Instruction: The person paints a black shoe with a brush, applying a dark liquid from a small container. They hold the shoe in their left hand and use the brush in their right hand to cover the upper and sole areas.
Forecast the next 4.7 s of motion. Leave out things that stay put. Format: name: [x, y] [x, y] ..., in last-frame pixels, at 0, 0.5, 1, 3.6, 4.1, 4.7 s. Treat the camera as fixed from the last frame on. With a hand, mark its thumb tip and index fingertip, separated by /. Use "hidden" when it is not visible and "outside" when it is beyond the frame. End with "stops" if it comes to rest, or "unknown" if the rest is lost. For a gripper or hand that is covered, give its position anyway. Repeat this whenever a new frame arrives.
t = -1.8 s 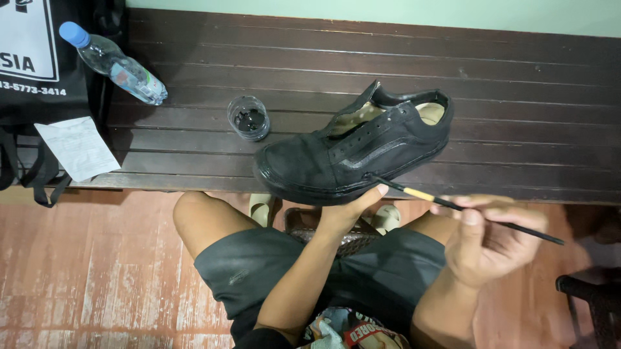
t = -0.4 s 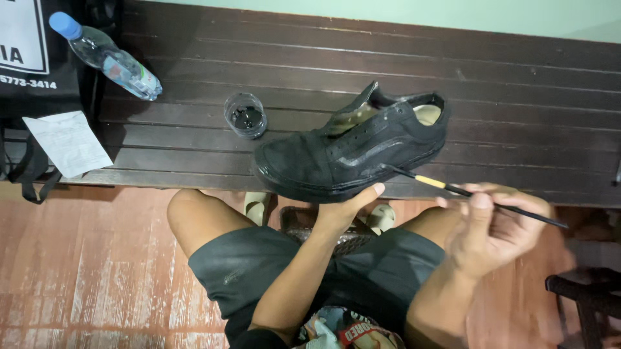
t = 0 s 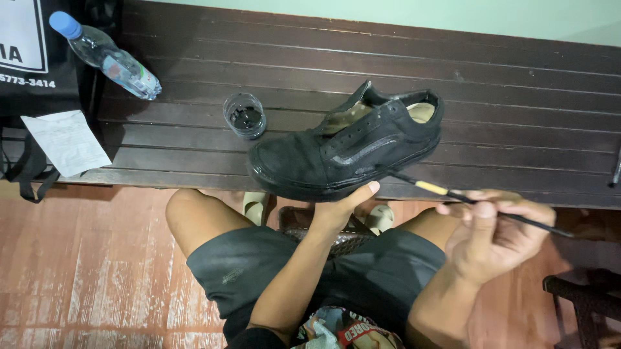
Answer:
black sneaker: [346, 148] [343, 149] [342, 163] [333, 37] outside outside
thin black paintbrush with a yellow band: [475, 203] [491, 199] [496, 190] hidden outside outside
left hand: [376, 184]/[358, 154] [372, 184]/[352, 150] [368, 198]/[346, 165] [415, 100]/[394, 72] outside [382, 69]/[363, 34]
right hand: [486, 197]/[504, 203] [497, 196]/[517, 201] [513, 194]/[528, 197] unknown

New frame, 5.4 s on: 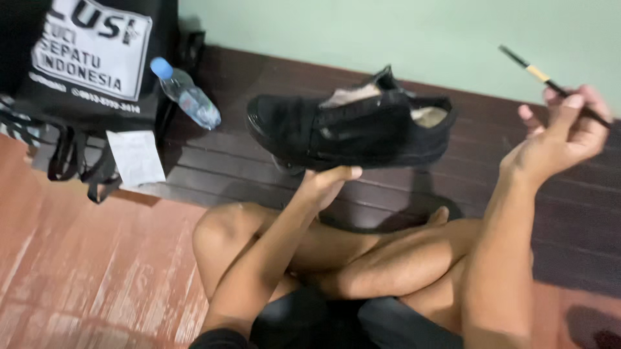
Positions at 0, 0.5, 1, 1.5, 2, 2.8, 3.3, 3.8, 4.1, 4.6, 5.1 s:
black sneaker: [354, 128] [412, 96] [400, 107] [391, 115] [394, 120] [387, 127] [390, 124] [387, 125] [386, 127] [388, 125] [400, 122]
thin black paintbrush with a yellow band: [556, 87] [556, 124] [551, 160] [493, 153] [486, 153] [502, 168] [494, 162] [468, 168] [473, 169] [500, 170] [514, 159]
left hand: [359, 168]/[351, 129] [428, 147]/[416, 119] [420, 137]/[410, 111] [409, 148]/[400, 126] [409, 150]/[401, 136] [402, 164]/[390, 126] [400, 160]/[390, 134] [399, 159]/[389, 138] [400, 161]/[391, 139] [401, 162]/[391, 139] [409, 155]/[399, 123]
right hand: [584, 96]/[589, 89] [567, 124]/[571, 118] [573, 167]/[583, 172] [505, 154]/[517, 159] [499, 149]/[514, 153] [510, 165]/[518, 175] [502, 161]/[514, 168] [481, 167]/[495, 174] [488, 165]/[500, 172] [508, 165]/[520, 172] [524, 158]/[536, 165]

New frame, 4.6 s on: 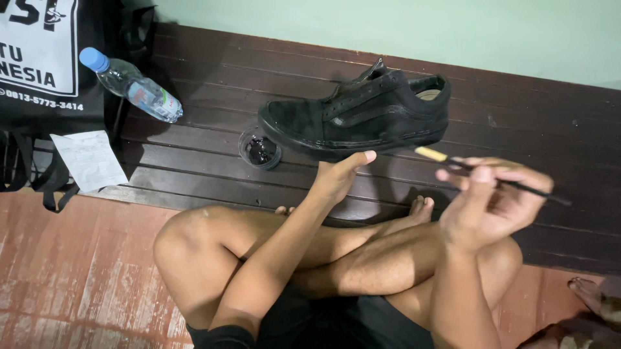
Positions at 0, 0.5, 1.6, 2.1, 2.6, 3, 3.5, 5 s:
black sneaker: [357, 114] [370, 111] [359, 114] [356, 116] stops
thin black paintbrush with a yellow band: [475, 170] [492, 154] [482, 156] [493, 154] [505, 155] stops
left hand: [373, 155]/[362, 130] [381, 147]/[370, 111] [371, 151]/[356, 123] [368, 153]/[352, 125] [369, 153]/[357, 129] [368, 153]/[359, 128] [369, 153]/[358, 126] [366, 153]/[354, 125]
right hand: [484, 164]/[498, 171] [502, 153]/[516, 160] [495, 151]/[508, 158] [503, 151]/[515, 158] [524, 156]/[536, 159] [524, 154]/[535, 159] [522, 154]/[531, 157] [513, 153]/[527, 161]

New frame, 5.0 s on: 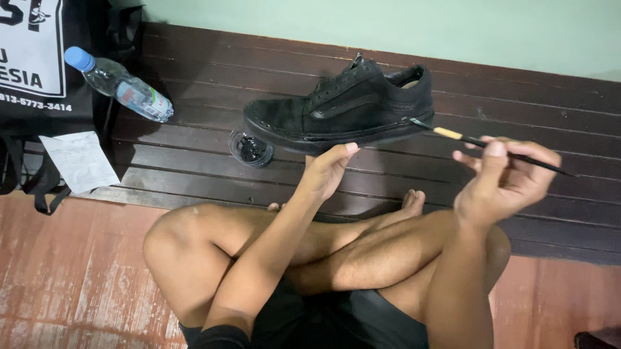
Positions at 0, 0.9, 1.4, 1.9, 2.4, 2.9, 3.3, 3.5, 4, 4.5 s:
black sneaker: [342, 109] [343, 113] [337, 109] [314, 95] [347, 98] [356, 103] [352, 103] [348, 103] [313, 91] [325, 108]
thin black paintbrush with a yellow band: [488, 146] [461, 150] [483, 149] [474, 115] [352, 129] [255, 141] [258, 141] [267, 143] [447, 113] [449, 149]
left hand: [355, 147]/[342, 119] [355, 151]/[343, 119] [348, 148]/[332, 109] [328, 140]/[308, 98] [349, 147]/[345, 114] [359, 160]/[355, 134] [353, 157]/[352, 132] [351, 154]/[348, 124] [325, 139]/[312, 94] [338, 145]/[326, 114]
right hand: [497, 143]/[511, 151] [485, 150]/[500, 156] [499, 146]/[511, 152] [485, 124]/[501, 130] [340, 116]/[345, 116] [254, 142]/[250, 141] [258, 143]/[255, 142] [266, 146]/[264, 144] [439, 109]/[442, 109] [471, 159]/[486, 160]

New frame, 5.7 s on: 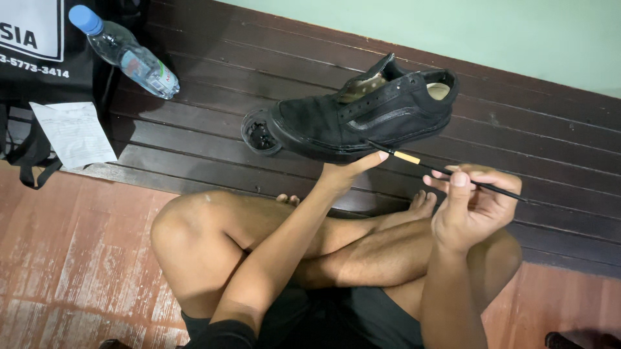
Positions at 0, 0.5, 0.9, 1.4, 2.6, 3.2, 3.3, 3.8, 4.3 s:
thin black paintbrush with a yellow band: [445, 171] [448, 173] [446, 175] [447, 176] [462, 169] [451, 172] [452, 166] [448, 171] [450, 173]
right hand: [466, 170]/[480, 177] [466, 173]/[481, 179] [461, 175]/[475, 181] [460, 175]/[475, 182] [480, 169]/[493, 174] [472, 173]/[487, 178] [471, 168]/[483, 174] [464, 172]/[476, 179] [466, 171]/[479, 179]

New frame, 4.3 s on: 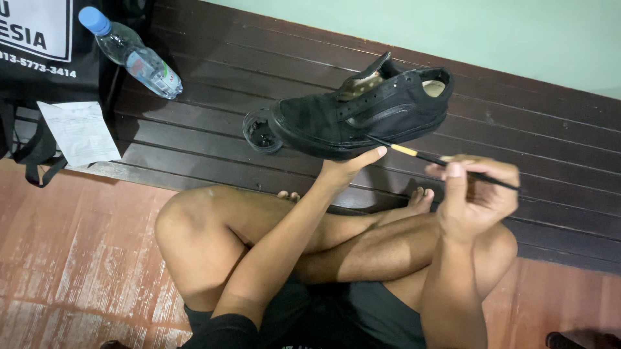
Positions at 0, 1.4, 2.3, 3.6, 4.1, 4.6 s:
thin black paintbrush with a yellow band: [443, 163] [433, 169] [443, 164] [469, 161] [462, 166] [472, 166]
right hand: [459, 161]/[471, 169] [449, 167]/[464, 172] [456, 164]/[468, 168] [485, 160]/[496, 167] [483, 162]/[498, 168] [489, 163]/[502, 170]

